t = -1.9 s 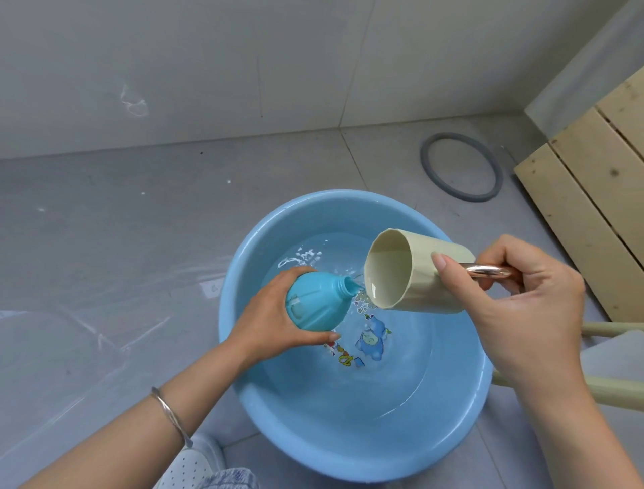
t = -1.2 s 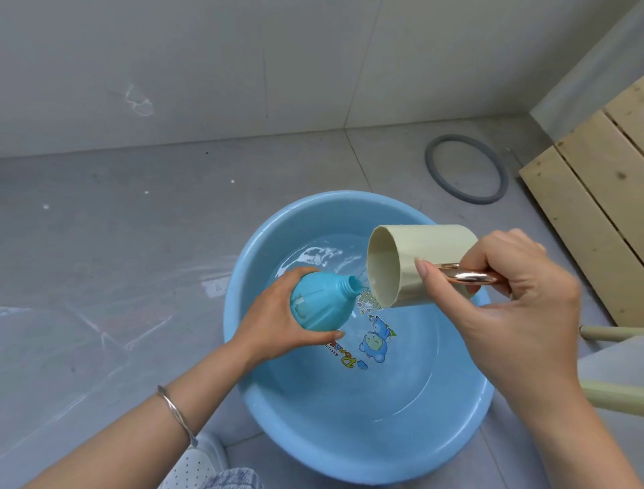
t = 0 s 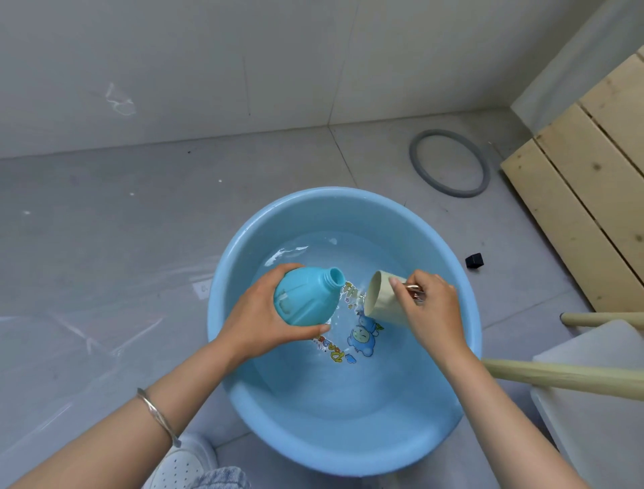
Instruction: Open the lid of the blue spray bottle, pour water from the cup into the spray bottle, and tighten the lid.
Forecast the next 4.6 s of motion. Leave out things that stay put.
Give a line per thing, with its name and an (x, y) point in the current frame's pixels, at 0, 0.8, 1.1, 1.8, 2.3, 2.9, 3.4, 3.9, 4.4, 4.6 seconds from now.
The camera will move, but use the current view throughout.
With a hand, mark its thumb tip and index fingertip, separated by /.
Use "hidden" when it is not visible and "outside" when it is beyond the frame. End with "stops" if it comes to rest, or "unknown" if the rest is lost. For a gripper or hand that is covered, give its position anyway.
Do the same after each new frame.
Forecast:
cream cup with metal ring handle: (387, 298) (386, 298) (398, 283) (392, 275) (396, 267) (399, 257) (395, 248) (393, 247) (390, 312) (385, 313)
right hand: (392, 277)/(409, 298) (430, 284)/(448, 311) (458, 272)/(481, 304) (424, 262)/(461, 294) (423, 257)/(461, 286) (413, 253)/(459, 286) (393, 257)/(435, 289) (389, 263)/(424, 297) (395, 300)/(419, 318) (388, 305)/(413, 319)

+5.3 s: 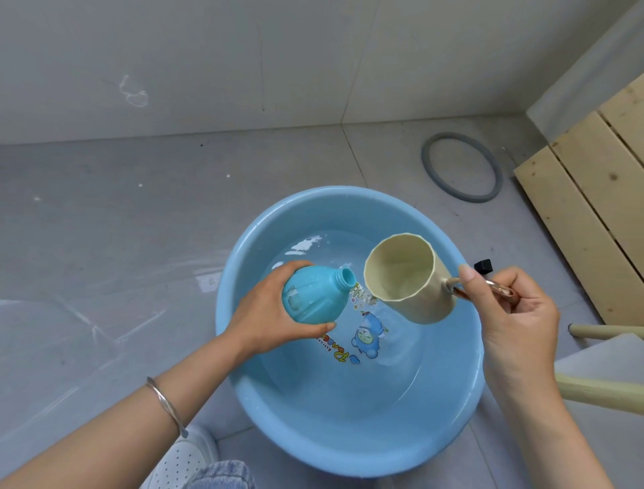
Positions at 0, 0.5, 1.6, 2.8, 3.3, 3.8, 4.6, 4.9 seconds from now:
blue spray bottle body: (317, 293) (317, 293) (316, 292) (325, 261) hidden hidden hidden hidden
cream cup with metal ring handle: (410, 277) (403, 267) (402, 251) (531, 248) hidden hidden hidden hidden
left hand: (336, 329)/(317, 270) (335, 328)/(316, 269) (335, 326)/(316, 267) (357, 300)/(333, 230) unknown
right hand: (462, 267)/(485, 305) (431, 262)/(469, 296) (408, 259)/(446, 295) (589, 287)/(545, 339) unknown

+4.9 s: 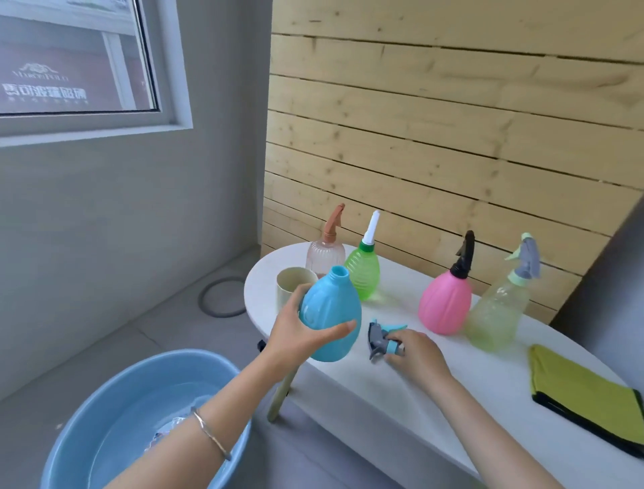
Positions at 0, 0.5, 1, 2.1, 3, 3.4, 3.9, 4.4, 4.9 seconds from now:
blue spray bottle body: (331, 314) (417, 346) (421, 358) (414, 361) (410, 362) (416, 363) stops
grey and blue spray head: (383, 342) (494, 230) (461, 237) (426, 305) (416, 310) (409, 300) (415, 299) (415, 300) (420, 301)
left hand: (352, 327)/(328, 289) (423, 360)/(395, 318) (425, 376)/(400, 332) (425, 377)/(397, 334) (418, 375)/(398, 333) (425, 378)/(397, 332) (425, 379)/(398, 333) (421, 377)/(400, 330) (418, 377)/(400, 332)
right hand: (386, 353)/(383, 345) (491, 252)/(483, 240) (460, 260)/(446, 245) (412, 328)/(407, 307) (410, 368)/(404, 322) (428, 322)/(441, 286) (411, 334)/(412, 308) (399, 325)/(403, 309) (402, 324)/(403, 310)

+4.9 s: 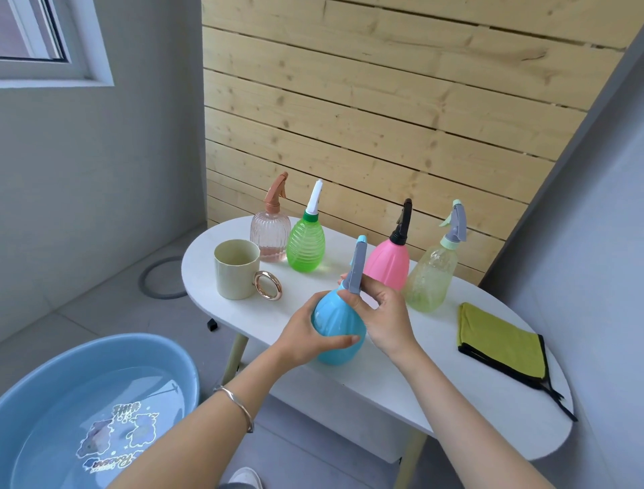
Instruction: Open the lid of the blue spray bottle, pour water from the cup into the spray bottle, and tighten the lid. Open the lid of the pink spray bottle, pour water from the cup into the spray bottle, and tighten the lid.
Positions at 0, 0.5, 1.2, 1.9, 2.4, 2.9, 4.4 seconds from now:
blue spray bottle body: (338, 326) (338, 287) (343, 253) stops
grey and blue spray head: (356, 266) (365, 225) (359, 207) stops
pink spray bottle body: (387, 264) (387, 264) (387, 264) (387, 264) (388, 265) (371, 258) (325, 261)
black spray head: (402, 222) (402, 222) (402, 222) (402, 222) (401, 224) (418, 198) (357, 162)
left hand: (356, 338)/(341, 298) (329, 266)/(316, 244) (317, 236)/(300, 212) (335, 250)/(317, 223) (367, 269)/(345, 238) (391, 281)/(359, 234) (326, 211)/(335, 223)
right hand: (339, 290)/(340, 276) (346, 246)/(348, 236) (343, 222)/(345, 216) (394, 237)/(407, 215) (388, 238)/(394, 232) (391, 204)/(384, 211) (352, 181)/(350, 177)

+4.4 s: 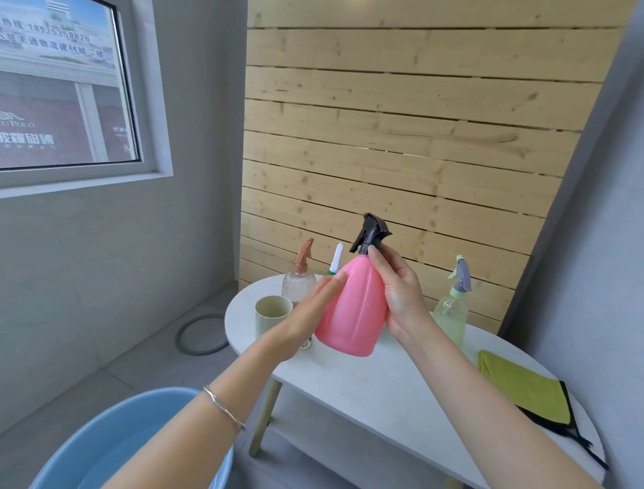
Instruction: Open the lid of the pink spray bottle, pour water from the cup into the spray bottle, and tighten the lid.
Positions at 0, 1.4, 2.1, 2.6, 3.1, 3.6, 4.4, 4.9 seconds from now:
cream cup with metal ring handle: (273, 316) (273, 316) (273, 316) (256, 316) (150, 414) (157, 448) outside (136, 454)
pink spray bottle body: (353, 305) (318, 351) (272, 346) (168, 371) (63, 456) outside (26, 487) (75, 485)
black spray head: (370, 233) (360, 352) (366, 357) (366, 357) hidden hidden hidden hidden
left hand: (350, 271)/(356, 279) (324, 330)/(320, 324) (281, 332)/(278, 324) (173, 356)/(169, 346) (73, 432)/(70, 429) (63, 470)/(61, 465) (21, 471)/(25, 467) (86, 476)/(72, 459)
right hand: (367, 248)/(366, 245) (361, 372)/(361, 357) (318, 328)/(319, 324) (285, 316)/(281, 331) (174, 388)/(186, 401) (169, 437)/(179, 447) outside (175, 432)/(168, 450)

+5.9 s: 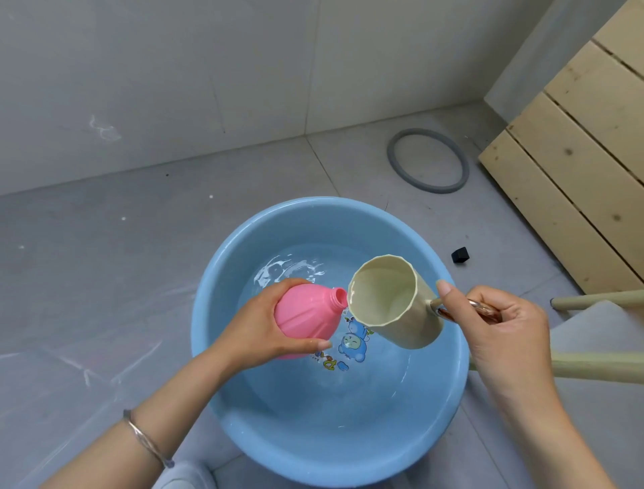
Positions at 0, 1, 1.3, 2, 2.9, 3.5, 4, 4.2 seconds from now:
cream cup with metal ring handle: (394, 301) (391, 294) (392, 290) (386, 284) (372, 278) (379, 285) (361, 324) (334, 338)
pink spray bottle body: (307, 315) (307, 317) (306, 319) (308, 321) (307, 324) (297, 324) (277, 312) (276, 312)
left hand: (329, 349)/(314, 286) (328, 349)/(310, 290) (327, 349)/(310, 292) (329, 348)/(310, 292) (329, 349)/(312, 295) (318, 345)/(304, 295) (297, 323)/(283, 279) (296, 324)/(283, 278)
right hand: (435, 281)/(470, 330) (431, 281)/(465, 324) (429, 279)/(463, 322) (420, 279)/(458, 321) (390, 283)/(419, 324) (419, 277)/(433, 315) (358, 338)/(368, 358) (330, 357)/(343, 374)

